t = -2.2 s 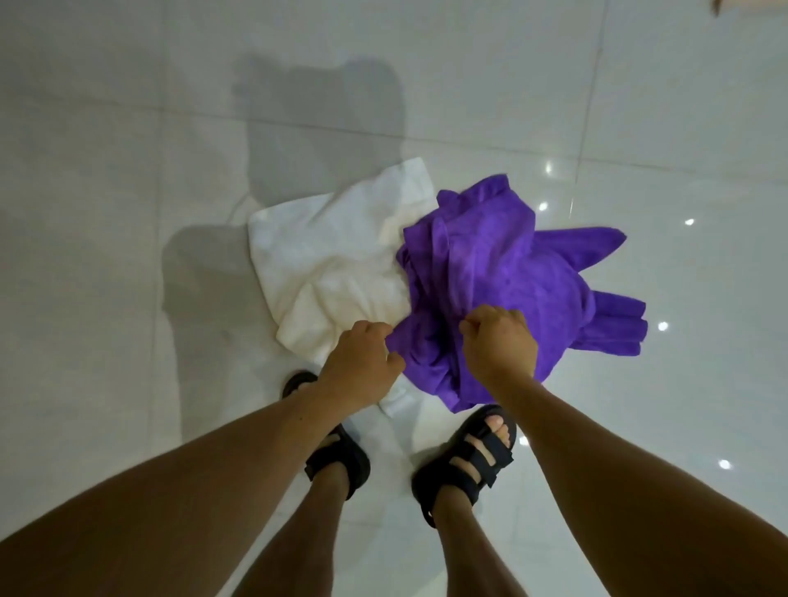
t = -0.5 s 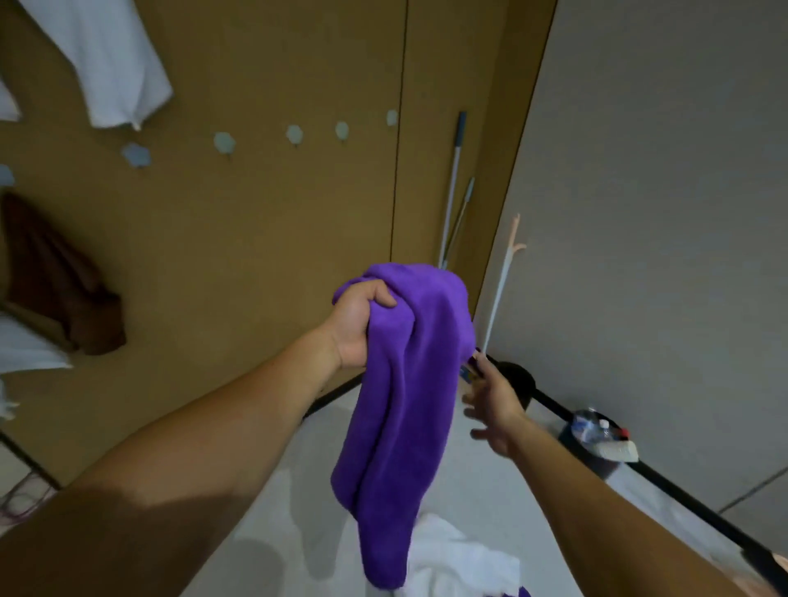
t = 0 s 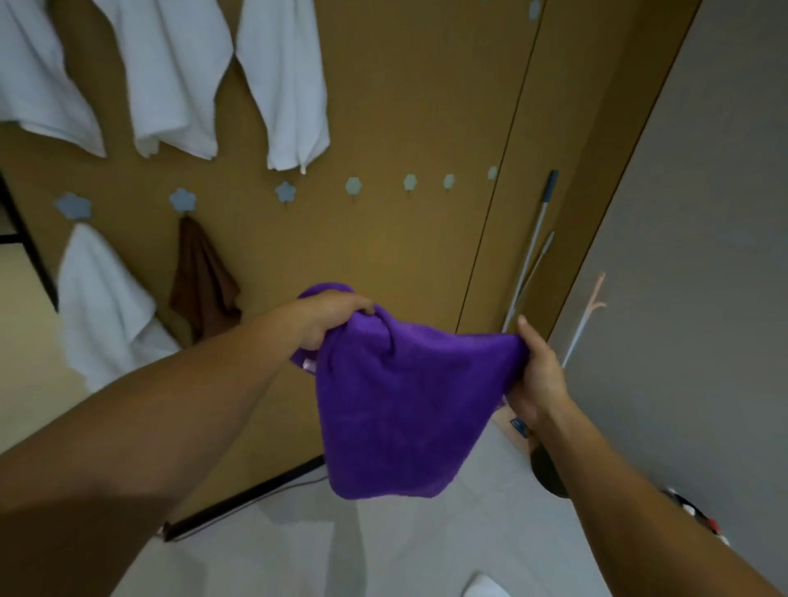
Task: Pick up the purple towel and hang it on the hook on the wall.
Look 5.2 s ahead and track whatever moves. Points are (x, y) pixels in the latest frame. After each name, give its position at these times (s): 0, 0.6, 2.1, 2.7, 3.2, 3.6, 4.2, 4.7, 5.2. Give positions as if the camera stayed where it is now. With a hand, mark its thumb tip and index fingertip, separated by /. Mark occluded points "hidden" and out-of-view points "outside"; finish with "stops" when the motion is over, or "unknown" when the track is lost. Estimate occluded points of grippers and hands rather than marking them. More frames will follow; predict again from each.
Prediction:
purple towel: (406, 400) (337, 379) (353, 354) (338, 359) (299, 297) (288, 263) (284, 289) (286, 283) (290, 288)
left hand: (376, 312)/(374, 319) (236, 298)/(235, 302) (289, 290)/(287, 300) (316, 250)/(307, 263) (286, 219)/(286, 231) (267, 190)/(267, 198) (268, 251)/(271, 261) (289, 235)/(275, 214) (265, 265)/(275, 261)
right hand: (507, 322)/(491, 328) (439, 316)/(441, 304) (428, 282)/(437, 285) (347, 282)/(350, 280) (315, 222)/(316, 230) (300, 190)/(302, 194) (293, 234)/(297, 239) (288, 239)/(294, 219) (314, 253)/(305, 246)

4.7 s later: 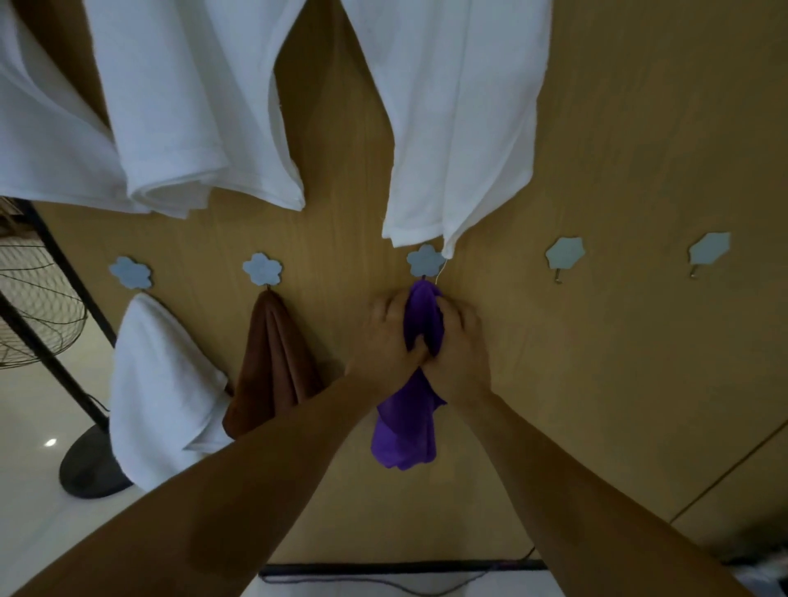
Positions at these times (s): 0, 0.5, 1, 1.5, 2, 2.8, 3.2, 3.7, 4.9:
left hand: (421, 335)/(406, 292) (377, 369)/(395, 362) (388, 380)/(373, 362) (401, 506)/(389, 460) outside unknown
right hand: (418, 338)/(438, 301) (461, 364)/(449, 348) (432, 395)/(433, 368) (468, 559)/(503, 508) outside unknown

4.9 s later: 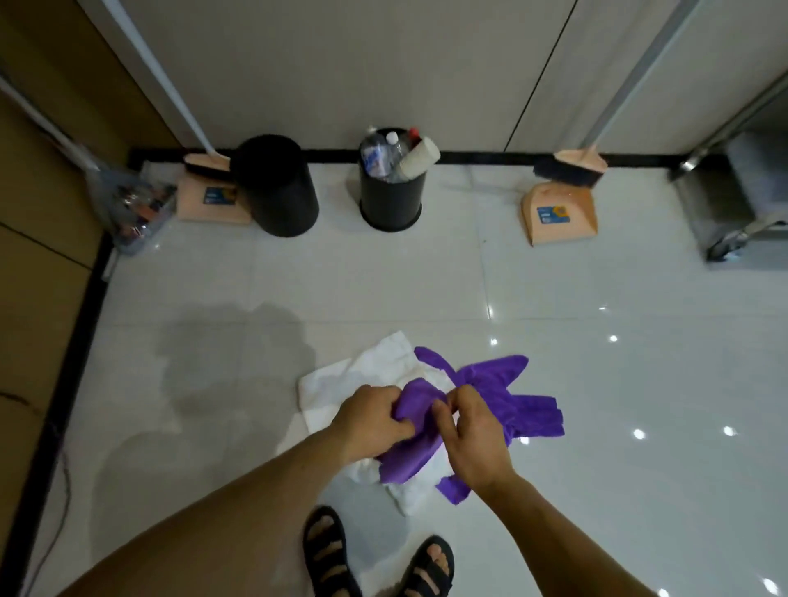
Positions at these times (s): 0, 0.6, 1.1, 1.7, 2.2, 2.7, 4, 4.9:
purple towel: (415, 428) (261, 351) outside hidden hidden hidden hidden hidden
left hand: (414, 426)/(402, 422) (170, 146)/(135, 64) unknown
right hand: (438, 400)/(444, 414) (172, 220)/(254, 147) unknown

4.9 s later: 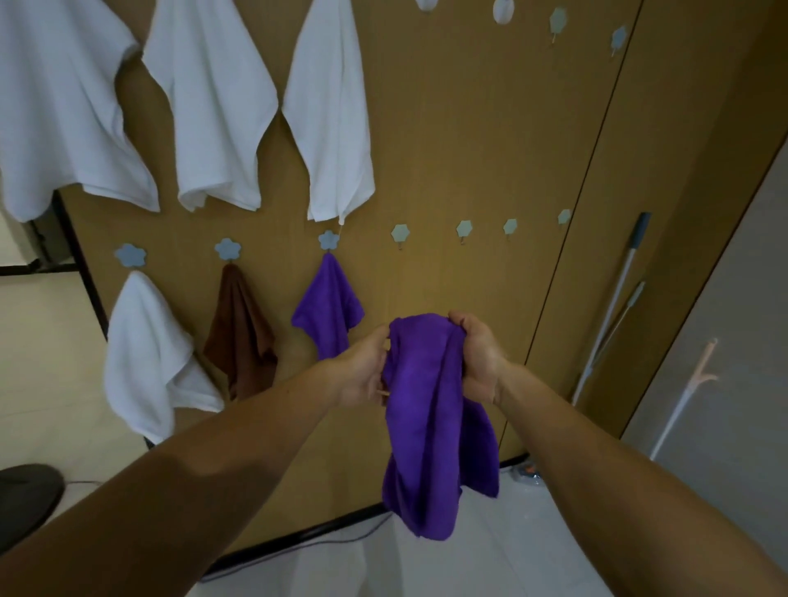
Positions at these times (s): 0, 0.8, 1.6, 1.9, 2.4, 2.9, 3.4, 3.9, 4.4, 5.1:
purple towel: (431, 421) (418, 412) (408, 409) (406, 411) (414, 426) (399, 406) (423, 394) (418, 387) (393, 320) (405, 286)
left hand: (399, 326)/(425, 363) (409, 330)/(430, 334) (320, 335)/(321, 332) (305, 365)/(320, 357) (306, 354)/(316, 339) (329, 354)/(335, 349) (346, 325)/(338, 332) (350, 304)/(352, 295) (394, 265)/(392, 278) (379, 245)/(377, 253)
right hand: (445, 317)/(413, 332) (456, 320)/(430, 331) (506, 341)/(525, 357) (528, 342)/(530, 348) (524, 338)/(517, 329) (493, 351)/(505, 338) (515, 318)/(524, 320) (448, 325)/(449, 319) (424, 263)/(435, 273) (413, 238)/(416, 245)

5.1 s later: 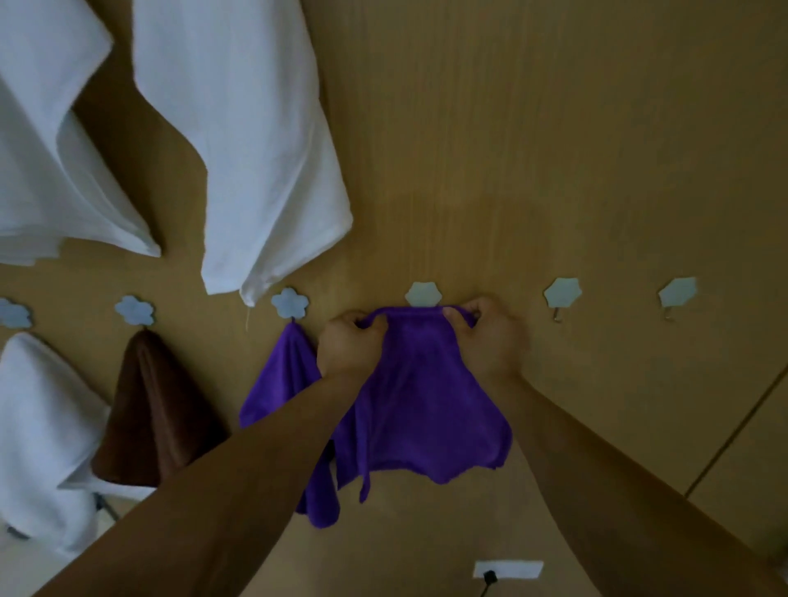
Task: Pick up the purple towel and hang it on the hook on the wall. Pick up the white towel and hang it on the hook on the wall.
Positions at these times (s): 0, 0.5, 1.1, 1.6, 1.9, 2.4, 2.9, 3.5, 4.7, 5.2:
purple towel: (419, 396) (421, 421) (413, 421) (424, 409) (438, 408) stops
left hand: (382, 314)/(377, 328) (396, 379)/(374, 377) (412, 371)/(410, 327) (394, 463)/(391, 440) (384, 534)/(386, 498) outside unknown
right hand: (449, 305)/(457, 314) (451, 358)/(455, 352) (427, 387)/(420, 374) (433, 464)/(445, 450) (439, 536)/(479, 508) outside unknown

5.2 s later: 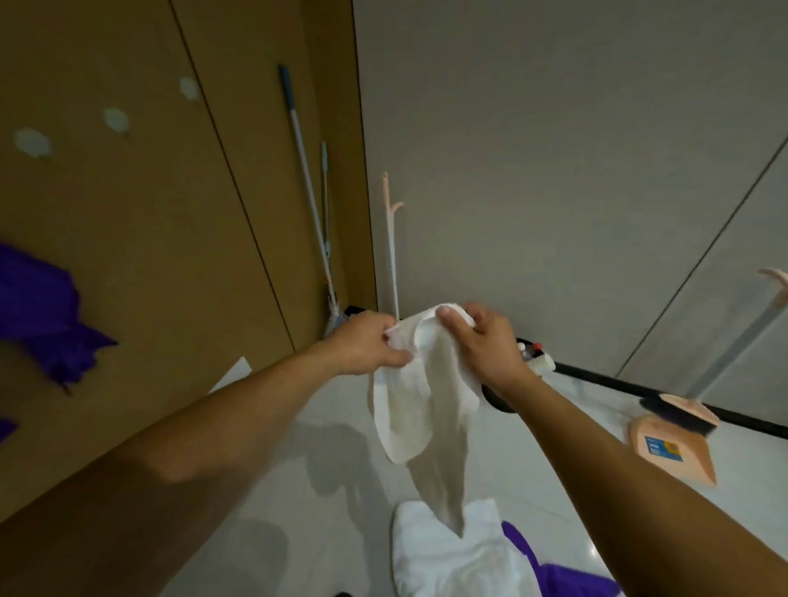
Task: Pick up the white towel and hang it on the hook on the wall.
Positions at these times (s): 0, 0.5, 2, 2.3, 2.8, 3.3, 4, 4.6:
white towel: (427, 400) (334, 358) (197, 439) (186, 335) (311, 373) (269, 401) (245, 351) (228, 385)
left hand: (417, 359)/(405, 346) (236, 381)/(223, 377) (75, 367)/(103, 349) (47, 424)/(34, 428) (52, 387)/(62, 401) (210, 388)/(231, 368) outside outside
right hand: (442, 306)/(444, 322) (378, 186)/(382, 211) outside outside/(11, 163) (153, 179)/(174, 214) (139, 174)/(156, 210) (295, 202)/(307, 224) (322, 238)/(320, 236)

